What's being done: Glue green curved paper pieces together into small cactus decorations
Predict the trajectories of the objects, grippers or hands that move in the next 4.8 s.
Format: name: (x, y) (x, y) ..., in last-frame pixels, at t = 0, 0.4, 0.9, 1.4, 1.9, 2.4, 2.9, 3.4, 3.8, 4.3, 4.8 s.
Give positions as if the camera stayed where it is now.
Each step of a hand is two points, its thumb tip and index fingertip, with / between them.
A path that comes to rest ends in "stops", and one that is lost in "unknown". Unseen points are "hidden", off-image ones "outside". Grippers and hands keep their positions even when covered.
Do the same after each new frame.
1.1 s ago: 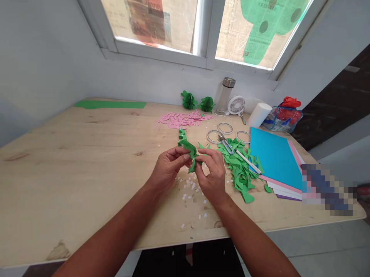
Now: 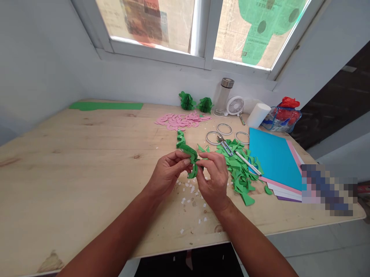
green curved paper cactus stack: (191, 157) (191, 157) (191, 158) (193, 160) (192, 158) (188, 153) (181, 148) (187, 153) stops
left hand: (193, 162)/(190, 160) (192, 162)/(189, 160) (193, 164)/(192, 161) (194, 166)/(194, 162) (193, 163)/(192, 159) (187, 157)/(184, 154) (180, 152)/(177, 149) (188, 157)/(184, 154) (190, 158)/(187, 156) (189, 157)/(185, 155) (188, 156)/(184, 154)
right hand: (201, 165)/(195, 166) (201, 163)/(198, 165) (200, 164)/(199, 166) (201, 166)/(199, 168) (203, 166)/(200, 168) (201, 168)/(198, 170) (199, 166)/(198, 171) (197, 165)/(196, 153) (202, 164)/(198, 159) (207, 159)/(203, 162) (204, 158)/(201, 166)

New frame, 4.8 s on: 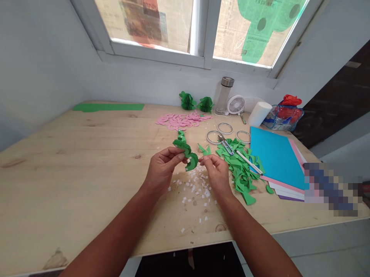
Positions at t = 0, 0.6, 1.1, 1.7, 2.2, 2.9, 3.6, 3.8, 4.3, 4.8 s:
green curved paper cactus stack: (187, 152) (187, 152) (190, 155) (192, 156) (193, 157) (193, 156) (194, 155) (194, 154) (190, 155) (190, 153)
left hand: (188, 156)/(184, 153) (187, 156)/(184, 153) (191, 159)/(188, 158) (192, 160)/(190, 157) (194, 162)/(192, 156) (195, 162)/(190, 157) (195, 163)/(191, 157) (195, 162)/(192, 157) (191, 159)/(188, 158) (192, 160)/(190, 157)
right hand: (204, 157)/(201, 165) (205, 155)/(199, 157) (195, 166)/(196, 154) (194, 165)/(196, 159) (195, 164)/(196, 159) (197, 163)/(198, 159) (198, 163)/(199, 160) (199, 163)/(200, 160) (193, 164)/(197, 154) (193, 164)/(192, 164)

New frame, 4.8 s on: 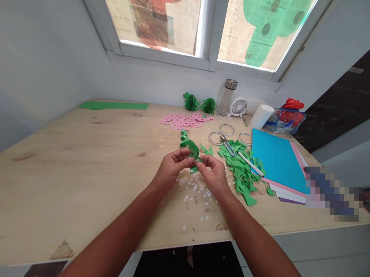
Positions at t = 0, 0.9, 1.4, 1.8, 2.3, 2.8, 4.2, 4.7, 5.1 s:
green curved paper cactus stack: (193, 152) (198, 150) (200, 149) (201, 149) (199, 151) (199, 151) (194, 156) stops
left hand: (196, 159)/(193, 156) (200, 168)/(200, 161) (200, 167)/(196, 165) (197, 162)/(195, 164) (198, 163)/(197, 161) (200, 168)/(201, 161) (196, 163)/(197, 157) stops
right hand: (196, 163)/(195, 163) (199, 159)/(199, 160) (202, 159)/(203, 158) (202, 158)/(203, 157) (202, 157)/(202, 159) (203, 157)/(203, 159) (197, 163)/(194, 159) (200, 161)/(194, 161) (200, 161)/(195, 163)

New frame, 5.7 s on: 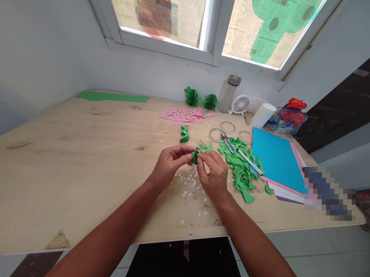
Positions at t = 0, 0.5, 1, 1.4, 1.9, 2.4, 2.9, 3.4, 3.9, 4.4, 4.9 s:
green curved paper cactus stack: (195, 156) (196, 155) (197, 152) (196, 145) (200, 146) (201, 146) (201, 148) (200, 148) stops
right hand: (200, 159)/(195, 159) (200, 160)/(194, 159) (199, 160)/(195, 155) (201, 154)/(196, 158) (200, 156)/(197, 153) (202, 154)/(201, 153) (204, 154)/(204, 152) (205, 154)/(203, 151) stops

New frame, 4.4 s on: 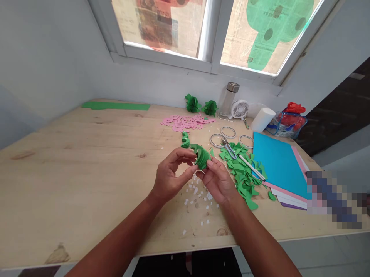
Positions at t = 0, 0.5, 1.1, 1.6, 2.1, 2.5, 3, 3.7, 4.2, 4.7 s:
left hand: (196, 167)/(195, 159) (191, 165)/(192, 164) (189, 164)/(196, 164) (198, 169)/(202, 166) (197, 167)/(201, 167) (196, 167)/(199, 169) (196, 166)/(197, 170) (194, 166)/(193, 170) (197, 166)/(195, 164) (192, 163)/(196, 164)

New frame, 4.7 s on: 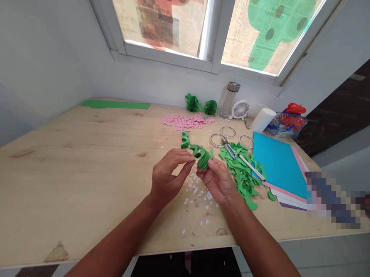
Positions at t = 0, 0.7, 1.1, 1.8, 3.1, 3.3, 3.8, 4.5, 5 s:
green curved paper cactus stack: (202, 156) (201, 156) (201, 156) (201, 155) (204, 154) (204, 154) (194, 155) (188, 153) (188, 154)
left hand: (193, 163)/(196, 163) (193, 163)/(197, 164) (194, 164)/(199, 166) (197, 165)/(202, 167) (196, 164)/(201, 163) (194, 159)/(197, 165) (194, 157)/(196, 157) (193, 156)/(190, 155) (192, 156)/(189, 156)
right hand: (208, 161)/(206, 160) (206, 161)/(204, 162) (206, 161)/(205, 160) (207, 161)/(205, 160) (211, 159)/(209, 160) (212, 160)/(207, 160) (205, 163)/(202, 162) (192, 168)/(196, 163) (192, 167)/(192, 168)

